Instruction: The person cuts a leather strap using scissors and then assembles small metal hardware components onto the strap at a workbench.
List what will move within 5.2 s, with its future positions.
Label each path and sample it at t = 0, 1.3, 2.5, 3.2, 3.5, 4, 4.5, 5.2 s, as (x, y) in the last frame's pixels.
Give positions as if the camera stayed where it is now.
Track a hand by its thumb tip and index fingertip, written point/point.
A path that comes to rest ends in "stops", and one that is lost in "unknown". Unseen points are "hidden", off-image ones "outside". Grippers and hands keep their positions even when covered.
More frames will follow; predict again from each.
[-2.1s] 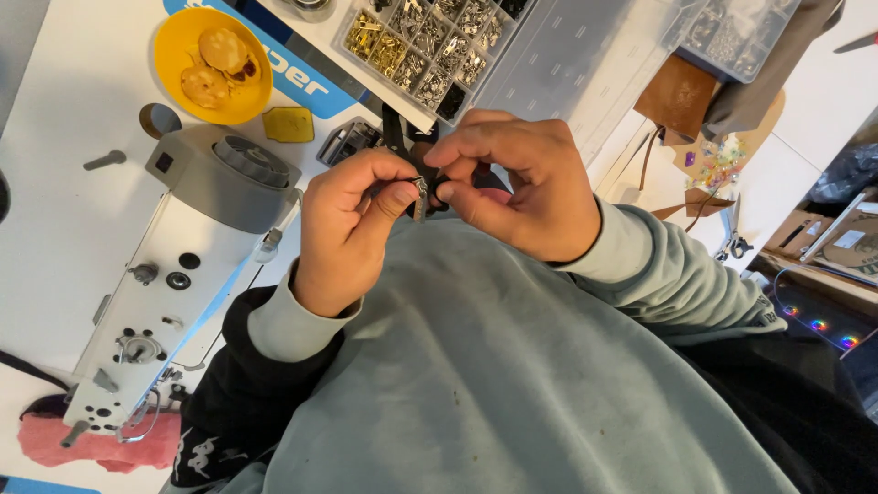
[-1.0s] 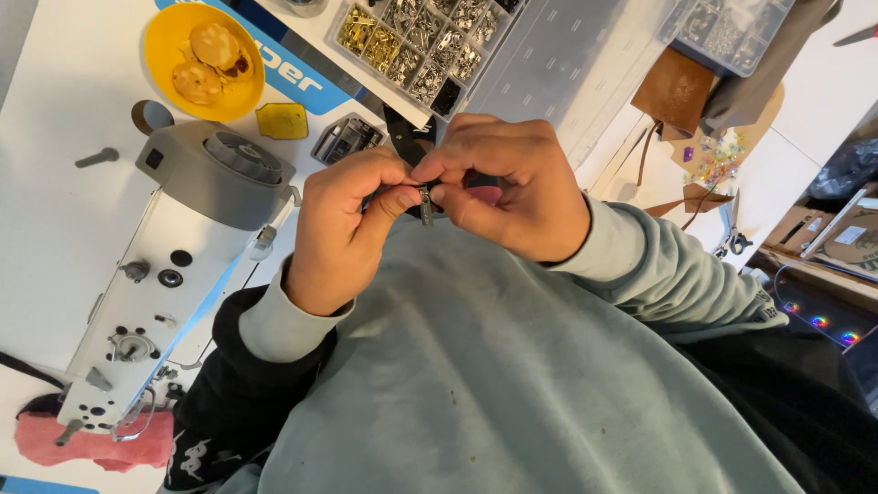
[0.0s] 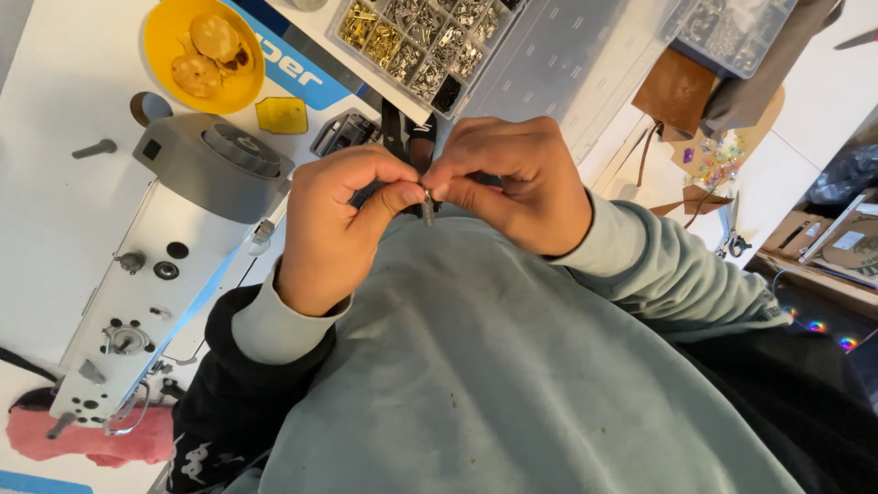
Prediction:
black zipper tape: (403, 141) (414, 151) (450, 154) (481, 121) (531, 100) (542, 78) (435, 231) (421, 231)
metal zipper slider: (427, 199) (434, 179) (462, 163) (405, 152) (418, 163) (416, 189) (391, 249) hidden
clear compartment box of hardware with hinged lid: (456, 48) (456, 48) (456, 48) (456, 48) (456, 48) (456, 48) (456, 48) outside
left hand: (428, 180)/(418, 193) (418, 170)/(422, 147) (453, 162)/(462, 125) (401, 166)/(411, 115) (411, 171)/(411, 161) (416, 195)/(414, 195) (409, 253)/(410, 262) (401, 249)/(375, 263)
right hand: (433, 187)/(423, 183) (443, 172)/(440, 166) (467, 157)/(461, 155) (585, 73)/(571, 84) (722, 5)/(718, 0) outside (612, 74)/(618, 66) (407, 109)/(414, 62)

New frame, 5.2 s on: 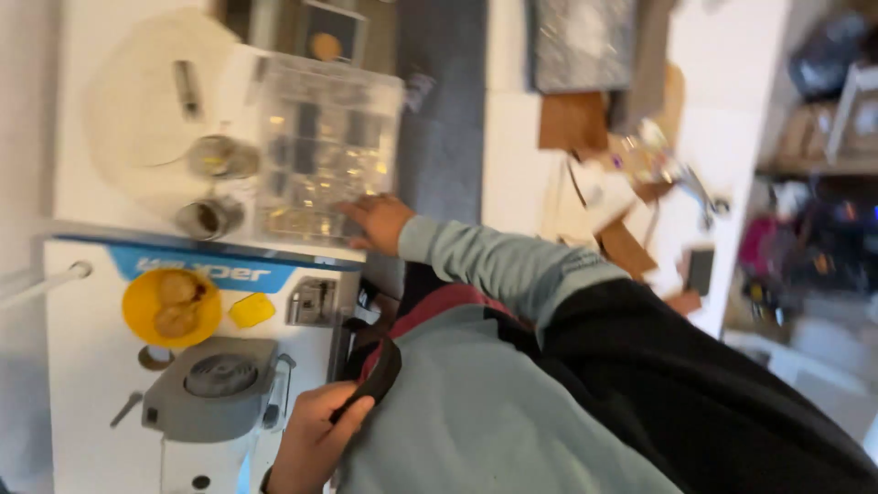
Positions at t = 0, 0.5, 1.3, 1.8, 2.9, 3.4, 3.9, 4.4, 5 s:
black zipper tape: (381, 370) (426, 411) (530, 438) (560, 486) outside outside outside outside outside
metal zipper slider: hidden hidden (530, 441) outside outside hidden hidden hidden hidden
clear compartment box of hardware with hinged lid: (327, 158) (340, 131) (340, 131) (340, 131) hidden hidden hidden hidden hidden
wooden chair with pink seat: hidden (701, 451) (701, 451) (701, 451) (701, 451) (701, 451) (711, 459) (706, 459) outside
left hand: (369, 396)/(351, 419) (395, 415)/(389, 416) (491, 382)/(515, 382) (611, 491)/(628, 491) outside outside outside outside outside
right hand: (350, 245)/(340, 205) (462, 427)/(462, 420) (537, 480)/(536, 470) outside outside/(619, 487) outside/(671, 490) outside/(673, 489) outside outside

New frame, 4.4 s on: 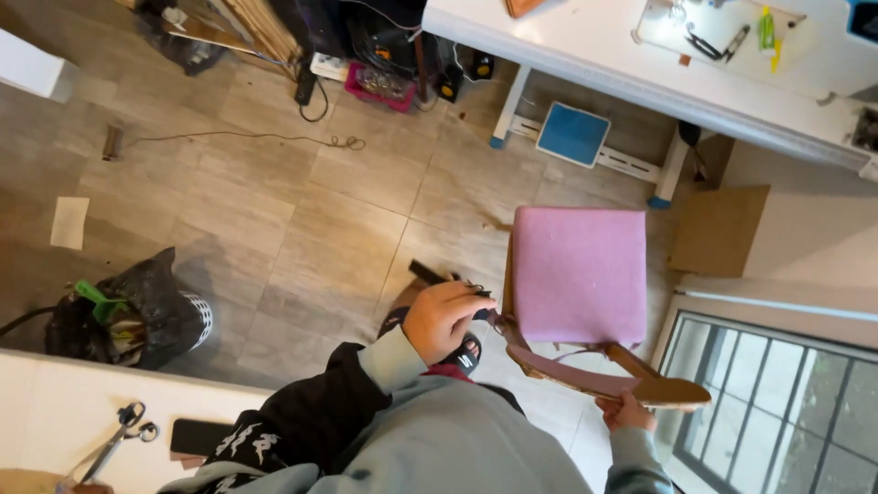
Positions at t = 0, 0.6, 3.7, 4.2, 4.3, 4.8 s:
black zipper tape: (466, 296) (485, 191) (658, 75) (650, 70) (641, 75) (632, 70)
wooden chair with pink seat: (579, 295) (543, 179) hidden hidden hidden hidden
left hand: (466, 303)/(494, 305) (481, 164)/(494, 169) unknown
right hand: (622, 396)/(622, 393) (492, 202)/(480, 203) (653, 85)/(656, 96) (648, 84)/(637, 95) stops

